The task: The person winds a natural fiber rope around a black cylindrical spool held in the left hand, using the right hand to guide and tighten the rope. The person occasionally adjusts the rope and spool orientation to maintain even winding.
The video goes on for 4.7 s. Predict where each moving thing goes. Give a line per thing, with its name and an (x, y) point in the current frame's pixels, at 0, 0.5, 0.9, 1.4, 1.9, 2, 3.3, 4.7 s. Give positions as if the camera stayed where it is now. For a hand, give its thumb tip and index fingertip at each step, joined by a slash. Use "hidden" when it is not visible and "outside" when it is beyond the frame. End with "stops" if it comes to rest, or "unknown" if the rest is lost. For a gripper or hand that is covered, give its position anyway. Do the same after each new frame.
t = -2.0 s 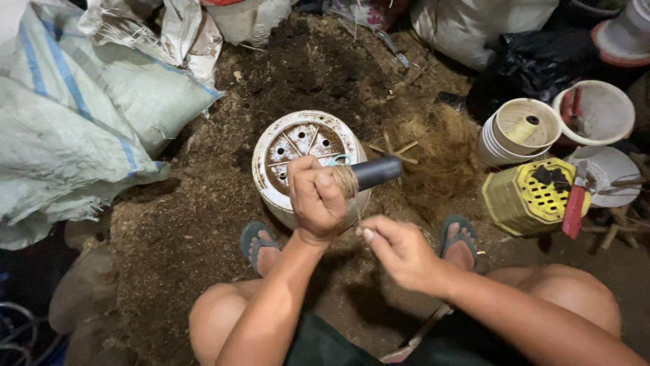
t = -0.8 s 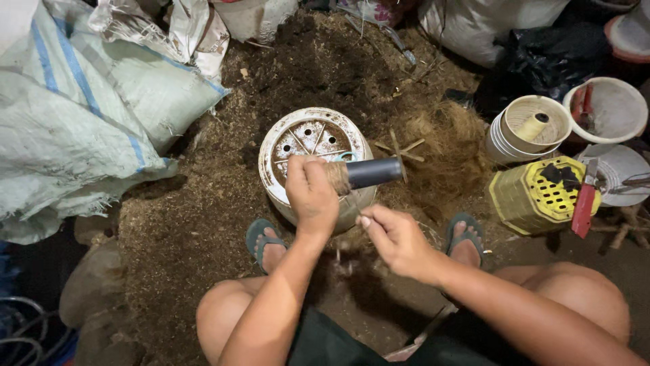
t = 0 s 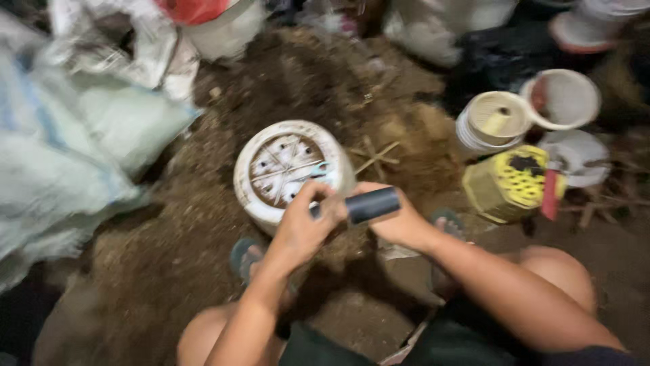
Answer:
black cylindrical spool: (355, 207) (365, 200) (318, 190) (306, 200) (337, 211) (342, 212) (286, 199) (313, 197)
natural fiber rope: (335, 210) (339, 210) (342, 210) (365, 209) (373, 218) (374, 219) (359, 166) (336, 225)
left hand: (343, 211)/(331, 194) (353, 209)/(347, 193) (336, 204)/(332, 192) (319, 204)/(315, 193) (369, 226)/(357, 206) (367, 225)/(360, 212) (305, 189)/(303, 192) (335, 196)/(334, 198)
right hand: (359, 217)/(353, 206) (360, 203)/(358, 203) (353, 209)/(351, 214) (377, 202)/(367, 195) (374, 210)/(364, 204) (376, 210)/(367, 202) (439, 143)/(437, 136) (352, 233)/(346, 208)

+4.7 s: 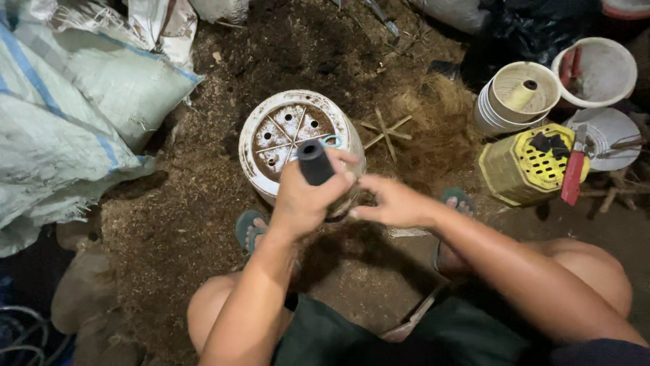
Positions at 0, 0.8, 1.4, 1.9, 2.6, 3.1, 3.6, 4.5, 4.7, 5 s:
black cylindrical spool: (319, 173) (288, 166) (349, 185) (329, 175) (315, 173) (236, 159) (285, 172) (311, 167) (268, 161) (261, 166)
natural fiber rope: (342, 203) (369, 190) (379, 189) (374, 184) (368, 172) (439, 127) (396, 163) (370, 170) (392, 154) (392, 164)
left hand: (343, 173)/(342, 175) (311, 177)/(306, 153) (369, 191)/(363, 188) (360, 183)/(351, 184) (345, 180)/(338, 185) (270, 151)/(264, 153) (311, 180)/(305, 184) (342, 181)/(334, 181) (299, 162)/(292, 165) (292, 165)/(285, 166)
right hand: (358, 211)/(352, 184) (391, 190)/(374, 178) (391, 173)/(391, 166) (406, 152)/(404, 152) (515, 97)/(499, 97) unknown

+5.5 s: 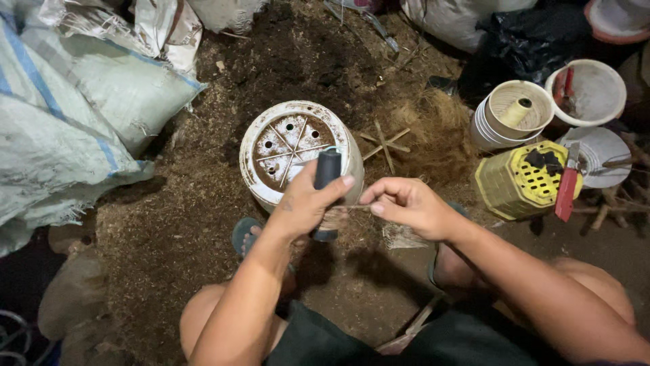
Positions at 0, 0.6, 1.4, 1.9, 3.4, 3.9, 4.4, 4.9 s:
black cylindrical spool: (327, 191) (372, 187) (348, 154) (367, 179) (363, 185) (344, 162) (372, 231) (355, 166)
natural fiber rope: (337, 213) (359, 216) (338, 175) (350, 188) (342, 187) (351, 181) (356, 220) (335, 175)
left hand: (349, 177)/(343, 176) (367, 194)/(368, 183) (350, 194)/(326, 160) (338, 189)/(344, 178) (326, 161)/(347, 181) (337, 159)/(321, 161) (351, 189)/(345, 197) (311, 151)/(329, 162)
right hand: (370, 208)/(360, 200) (376, 197)/(367, 184) (379, 204)/(372, 204) (377, 207)/(367, 197) (367, 206)/(362, 201) (360, 203)/(358, 205) (372, 180)/(371, 187) (362, 209)/(356, 209)

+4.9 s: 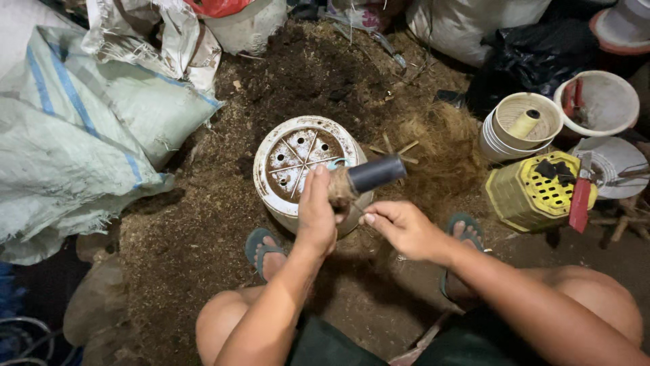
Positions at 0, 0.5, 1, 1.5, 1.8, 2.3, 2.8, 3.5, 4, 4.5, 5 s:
black cylindrical spool: (361, 179) (344, 184) (364, 196) (373, 190) (361, 204) (320, 198) (344, 208) (349, 205) (315, 190) (336, 194) (327, 186)
natural fiber rope: (342, 188) (354, 188) (343, 203) (357, 210) (350, 223) (401, 199) (395, 207) (390, 213) (375, 201) (372, 203) (407, 210)
left hand: (319, 165)/(336, 175) (341, 180)/(321, 178) (332, 181)/(355, 193) (346, 203)/(351, 179) (378, 235)/(367, 207) (335, 204)/(336, 188) (369, 219)/(362, 205) (374, 211)/(367, 205) (342, 192)/(335, 189) (355, 198)/(348, 192) (342, 188)/(334, 183)
right hand: (369, 220)/(363, 220) (369, 200)/(370, 207) (379, 212)/(370, 190) (383, 212)/(370, 200) (369, 225)/(368, 220) (403, 200)/(392, 186) (400, 190)/(394, 184) (401, 201)/(397, 183) (431, 174)/(427, 144) (383, 206)/(380, 193) (426, 168)/(422, 174)

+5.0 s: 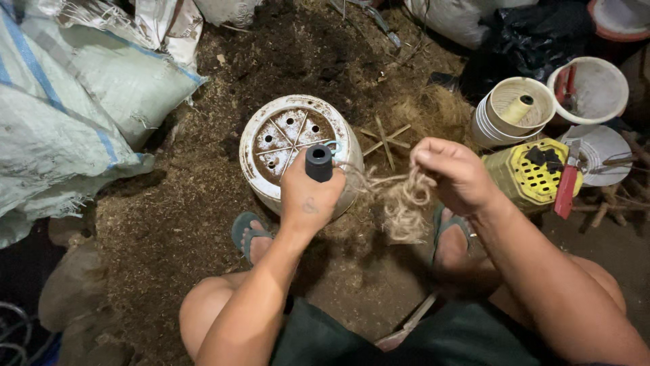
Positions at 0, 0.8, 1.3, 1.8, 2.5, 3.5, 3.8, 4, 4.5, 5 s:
black cylindrical spool: (319, 167) (244, 164) (66, 196) (194, 169) (326, 186) (360, 157) (353, 149) (355, 154) (368, 186) (347, 162)
natural fiber rope: (402, 193) (431, 146) (394, 179) (403, 200) (336, 206) (347, 169) (342, 157) (344, 162) (346, 184) (342, 168)
left hand: (335, 169)/(327, 163) (247, 179)/(242, 153) (95, 206)/(70, 201) (213, 180)/(191, 159) (347, 176)/(337, 161) (358, 182)/(339, 158) (344, 170)/(321, 145) (342, 171)/(320, 147) (321, 156)/(337, 169) (319, 153)/(313, 158)
right hand: (424, 149)/(419, 155) outside outside (553, 123)/(572, 118) (354, 198)/(356, 201) (375, 163)/(375, 157) (372, 184)/(361, 181) (373, 188)/(361, 188) (373, 201)/(368, 193) (366, 201)/(363, 198)

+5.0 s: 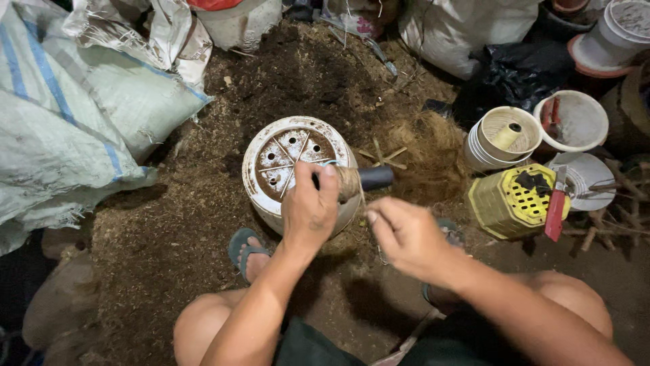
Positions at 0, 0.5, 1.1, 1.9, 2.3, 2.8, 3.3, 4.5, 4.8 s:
black cylindrical spool: (353, 179) (382, 236) (362, 190) (350, 176) (370, 221) (353, 185) (359, 185) (347, 187) (301, 174)
natural fiber rope: (349, 185) (365, 227) (344, 193) (338, 181) (347, 214) (352, 188) (343, 191) (337, 202) (323, 197)
left hand: (328, 169)/(321, 174) (354, 194)/(347, 203) (317, 172)/(328, 184) (315, 171)/(314, 175) (332, 185)/(340, 199) (343, 176)/(322, 177) (317, 176)/(319, 187) (364, 209)/(349, 188) (305, 180)/(316, 169)
right hand: (372, 217)/(369, 215) (375, 190)/(375, 196) (362, 223)/(355, 222) (364, 224)/(358, 222) (366, 201)/(364, 205) (370, 213)/(368, 213) (360, 224)/(355, 220) (363, 212)/(357, 210) (395, 213)/(386, 211)

